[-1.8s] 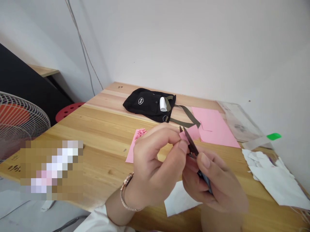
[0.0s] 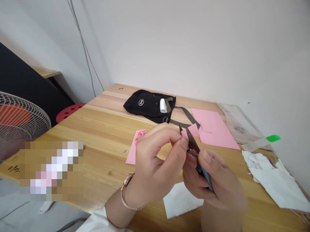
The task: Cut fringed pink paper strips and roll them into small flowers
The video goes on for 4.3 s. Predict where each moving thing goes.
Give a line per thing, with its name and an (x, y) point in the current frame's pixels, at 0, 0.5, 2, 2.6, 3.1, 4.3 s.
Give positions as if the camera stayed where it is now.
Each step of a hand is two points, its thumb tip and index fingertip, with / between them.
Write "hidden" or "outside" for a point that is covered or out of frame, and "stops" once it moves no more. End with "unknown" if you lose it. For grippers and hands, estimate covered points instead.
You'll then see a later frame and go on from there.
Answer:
left hand: (183, 140)/(192, 155) (182, 138)/(188, 154) (182, 140)/(190, 153) (182, 139)/(190, 154) (183, 140)/(189, 153) (181, 137)/(191, 149)
right hand: (199, 149)/(193, 169) (198, 149)/(195, 170) (197, 148)/(199, 173) (196, 148)/(196, 171) (197, 147)/(199, 172) (197, 149)/(197, 168)

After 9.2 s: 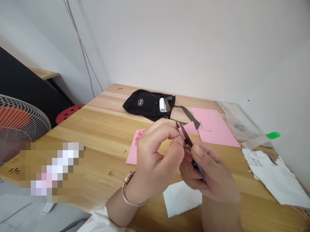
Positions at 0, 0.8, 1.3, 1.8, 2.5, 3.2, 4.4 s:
small scissors with blue-gray handles: (191, 150) (192, 148) (190, 147) (189, 145) (188, 144) (187, 144) (191, 149)
left hand: (177, 137)/(188, 150) (178, 135)/(188, 148) (176, 134)/(184, 148) (177, 133)/(185, 146) (176, 133)/(182, 147) (175, 133)/(181, 147) (176, 133)/(184, 145)
right hand: (193, 144)/(193, 164) (195, 143)/(191, 162) (193, 143)/(190, 162) (192, 142)/(191, 162) (187, 139)/(188, 158) (186, 140)/(189, 159) (189, 143)/(189, 161)

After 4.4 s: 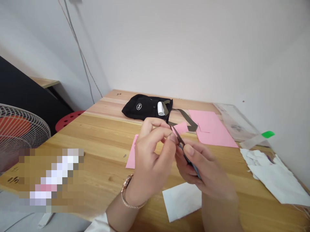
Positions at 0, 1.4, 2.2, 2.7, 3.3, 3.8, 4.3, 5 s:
small scissors with blue-gray handles: (185, 150) outside (260, 209) (258, 200) (237, 209) (237, 212) (234, 209) (234, 211)
small pink paper strip: (180, 129) (224, 211) (222, 181) (225, 189) (219, 205) (221, 208) (221, 211) (220, 209)
left hand: (170, 135)/(179, 146) outside (224, 187)/(225, 190) (228, 183)/(236, 197) (226, 199)/(230, 221) (227, 201)/(231, 227) (229, 203)/(237, 230) (223, 199)/outside
right hand: (182, 144)/(184, 161) (231, 211)/(221, 208) (226, 202)/(221, 192) (267, 195)/(226, 191) (245, 204)/outside (241, 203)/outside (236, 205)/outside (237, 207)/(233, 231)

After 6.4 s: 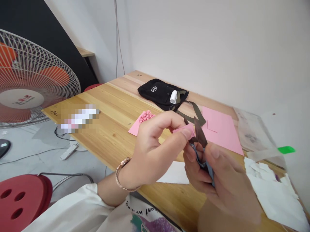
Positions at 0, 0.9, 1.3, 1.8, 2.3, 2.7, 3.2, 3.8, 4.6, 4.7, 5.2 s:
right hand: (206, 142)/(192, 165) (207, 141)/(192, 160) (206, 141)/(192, 159) (206, 142)/(194, 163) (209, 141)/(196, 162) (209, 143)/(196, 163) (210, 143)/(197, 164) (208, 145)/(196, 165) (207, 145)/(197, 166) (207, 145)/(198, 166) (211, 147)/(202, 170)

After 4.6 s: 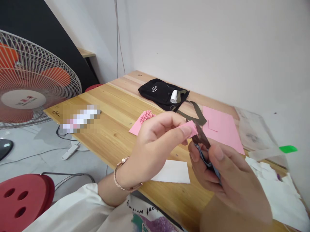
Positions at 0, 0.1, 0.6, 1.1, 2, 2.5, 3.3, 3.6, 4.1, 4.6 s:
left hand: (196, 124)/(192, 139) (196, 123)/(193, 139) (197, 127)/(192, 140) (196, 128)/(191, 141) (199, 130)/(193, 145) stops
right hand: (208, 143)/(197, 164) (208, 143)/(198, 165) (212, 145)/(203, 168) (208, 144)/(205, 168) (210, 147)/(209, 171) (211, 147)/(207, 170) (211, 144)/(207, 168) (212, 144)/(208, 168) (210, 144)/(207, 168) (211, 144)/(210, 171)

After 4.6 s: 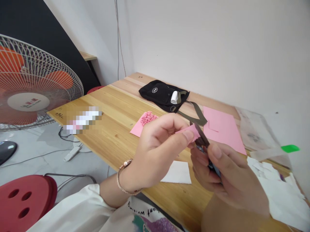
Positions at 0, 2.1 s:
small scissors with blue-gray handles: (204, 147) (213, 118)
small pink paper strip: (192, 133) (199, 130)
right hand: (209, 143)/(209, 169) (211, 111)/(210, 118)

